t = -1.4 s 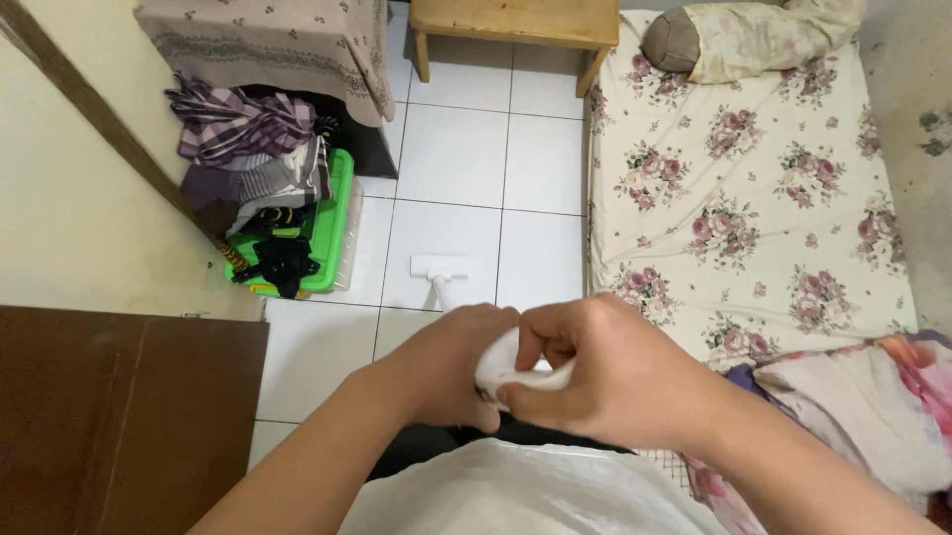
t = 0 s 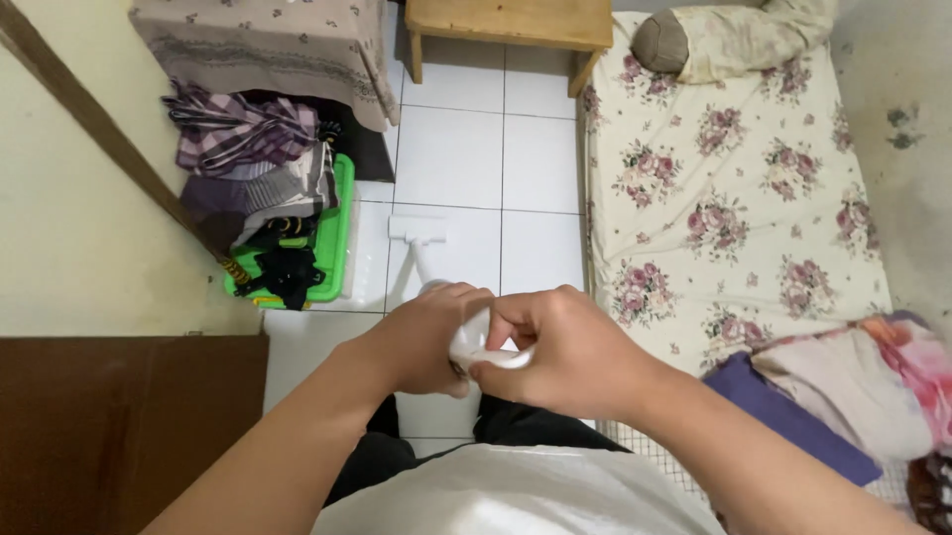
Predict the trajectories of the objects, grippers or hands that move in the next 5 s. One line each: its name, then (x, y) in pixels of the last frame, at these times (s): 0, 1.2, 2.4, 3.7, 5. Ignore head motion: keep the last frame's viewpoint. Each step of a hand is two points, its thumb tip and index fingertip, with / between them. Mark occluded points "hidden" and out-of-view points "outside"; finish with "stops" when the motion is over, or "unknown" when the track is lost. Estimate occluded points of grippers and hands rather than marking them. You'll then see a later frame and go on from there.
white stick vacuum cleaner: (472, 336) (380, 343) (281, 461) outside outside
left hand: (461, 394)/(497, 315) (391, 392)/(416, 319) (296, 525)/(336, 434) outside outside
right hand: (483, 376)/(511, 366) (375, 394)/(400, 376) outside/(287, 509) outside outside

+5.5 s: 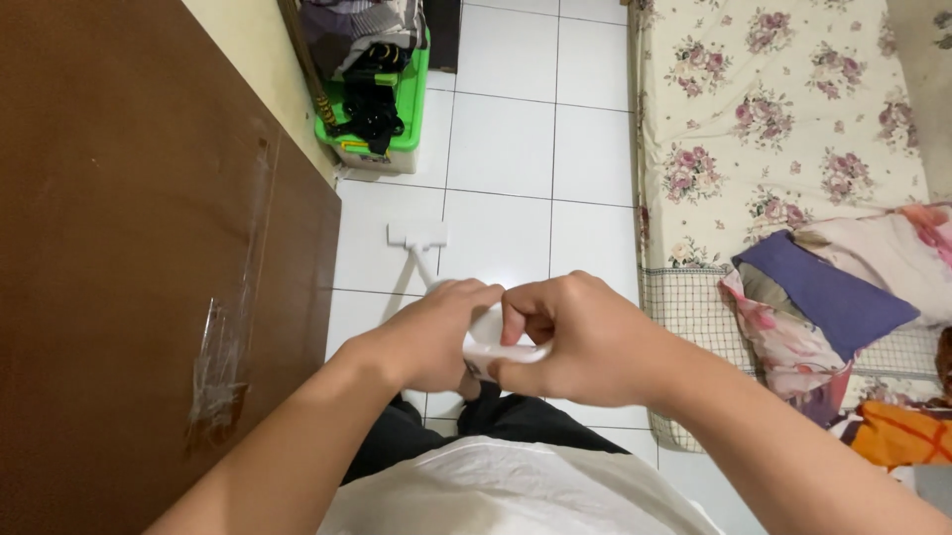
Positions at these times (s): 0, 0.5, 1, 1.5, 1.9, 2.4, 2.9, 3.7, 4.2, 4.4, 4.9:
white stick vacuum cleaner: (485, 327) (434, 314) (414, 314) (395, 323) (374, 295) (357, 327) (375, 330) (405, 337) (430, 344) (431, 340) (459, 347)
left hand: (472, 400)/(503, 321) (417, 375)/(458, 307) (399, 392)/(454, 291) (384, 398)/(432, 294) (366, 357)/(409, 283) (355, 402)/(402, 319) (367, 411)/(416, 324) (397, 415)/(442, 333) (411, 429)/(472, 343) (423, 415)/(473, 336) (447, 426)/(506, 338)
right hand: (501, 374)/(531, 354) (439, 358)/(465, 341) (409, 354)/(447, 338) (394, 362)/(430, 350) (362, 335)/(401, 320) (350, 366)/(385, 348) (368, 367)/(407, 354) (395, 384)/(437, 357) (424, 391)/(461, 374) (420, 388)/(462, 364) (447, 396)/(491, 370)

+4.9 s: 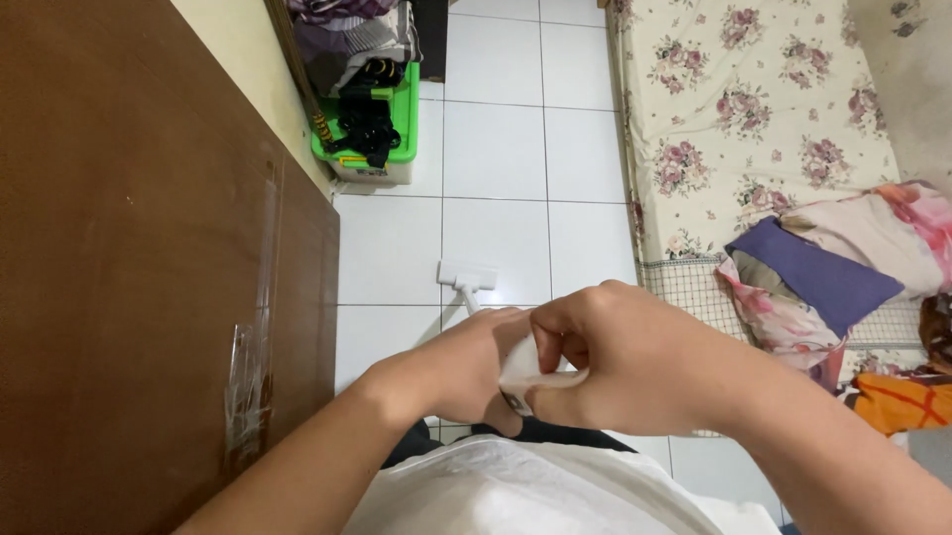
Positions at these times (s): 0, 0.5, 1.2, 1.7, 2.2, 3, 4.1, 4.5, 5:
white stick vacuum cleaner: (521, 358) (531, 343) (546, 340) (549, 328) (572, 349) (575, 429) (592, 510) (616, 518) (616, 468)
left hand: (512, 437)/(556, 345) (525, 405)/(555, 335) (537, 398)/(561, 330) (540, 387)/(561, 321) (546, 408)/(570, 310) (555, 490)/(586, 402) outside/(605, 469) outside/(625, 496) (603, 526)/(622, 458)
right hand: (529, 407)/(564, 377) (550, 388)/(573, 362) (571, 381)/(588, 354) (576, 372)/(594, 345) (594, 391)/(574, 345) (607, 503)/(600, 464) outside outside outside/(655, 509)

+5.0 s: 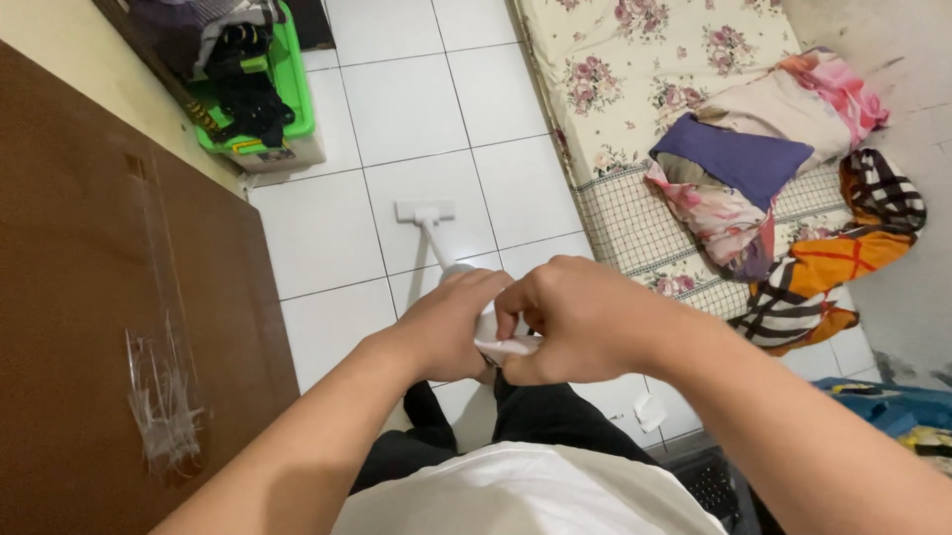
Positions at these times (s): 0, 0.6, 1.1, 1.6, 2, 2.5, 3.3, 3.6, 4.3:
white stick vacuum cleaner: (488, 322) (518, 289) (556, 267) (599, 274) (596, 236) (643, 204) (697, 194) (735, 183) (791, 186)
left hand: (497, 384)/(506, 318) (519, 342)/(532, 290) (547, 330)/(572, 254) (591, 348)/(610, 262) (596, 318)/(597, 234) (649, 281)/(641, 214) (685, 260)/(688, 204) (730, 251)/(729, 198) (783, 259)/(772, 199)
right hand: (512, 374)/(518, 344) (541, 330)/(546, 303) (586, 310)/(583, 288) (642, 314)/(632, 292) (625, 272)/(621, 254) (670, 217)/(687, 211) (735, 214)/(747, 199) (780, 199)/(795, 182) (843, 198)/(870, 181)

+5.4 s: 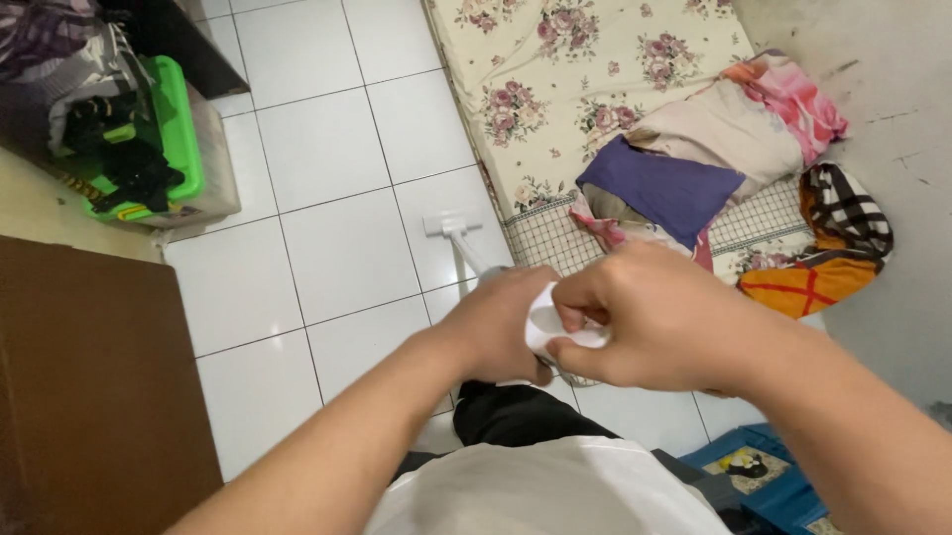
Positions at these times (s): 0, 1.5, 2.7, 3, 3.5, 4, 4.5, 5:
white stick vacuum cleaner: (541, 315) (546, 192) (509, 6) outside outside outside outside outside
left hand: (549, 382)/(559, 309) (546, 255)/(555, 193) (508, 86)/(520, 32) (493, 49)/(505, 4) outside outside outside outside
right hand: (552, 354)/(586, 331) (566, 209)/(589, 190) outside outside outside outside outside outside

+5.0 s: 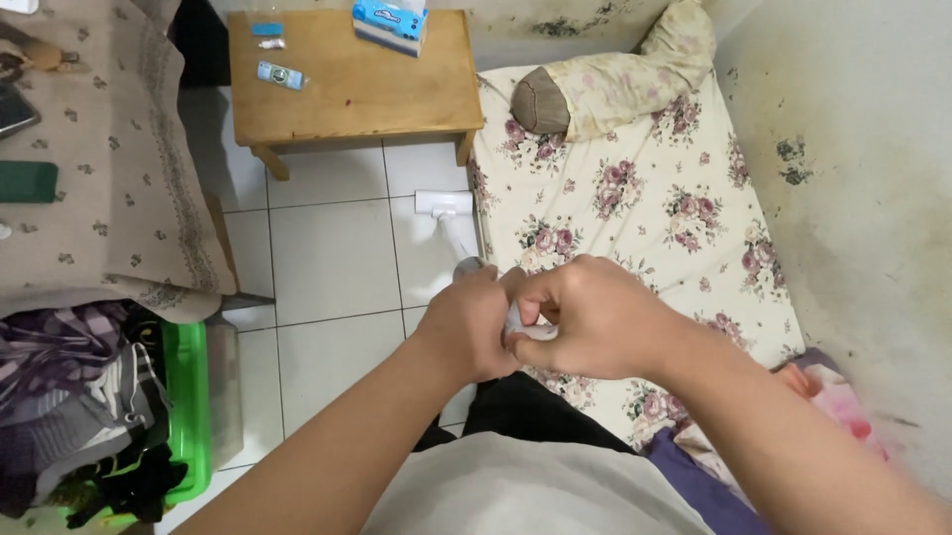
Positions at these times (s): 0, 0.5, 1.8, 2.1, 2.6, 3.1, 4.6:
white stick vacuum cleaner: (515, 318) (532, 308) (534, 293) (544, 305) (547, 307) (540, 296) (554, 314)
left hand: (516, 344)/(519, 294) (531, 343)/(531, 271) (542, 326)/(532, 279) (548, 354)/(542, 285) (545, 358)/(541, 304) (532, 341)/(534, 294) (547, 376)/(549, 316)
right hand: (523, 343)/(551, 333) (536, 331)/(540, 301) (543, 307)/(540, 284) (556, 329)/(553, 303) (559, 331)/(570, 307) (556, 318)/(562, 296) (570, 342)/(588, 325)

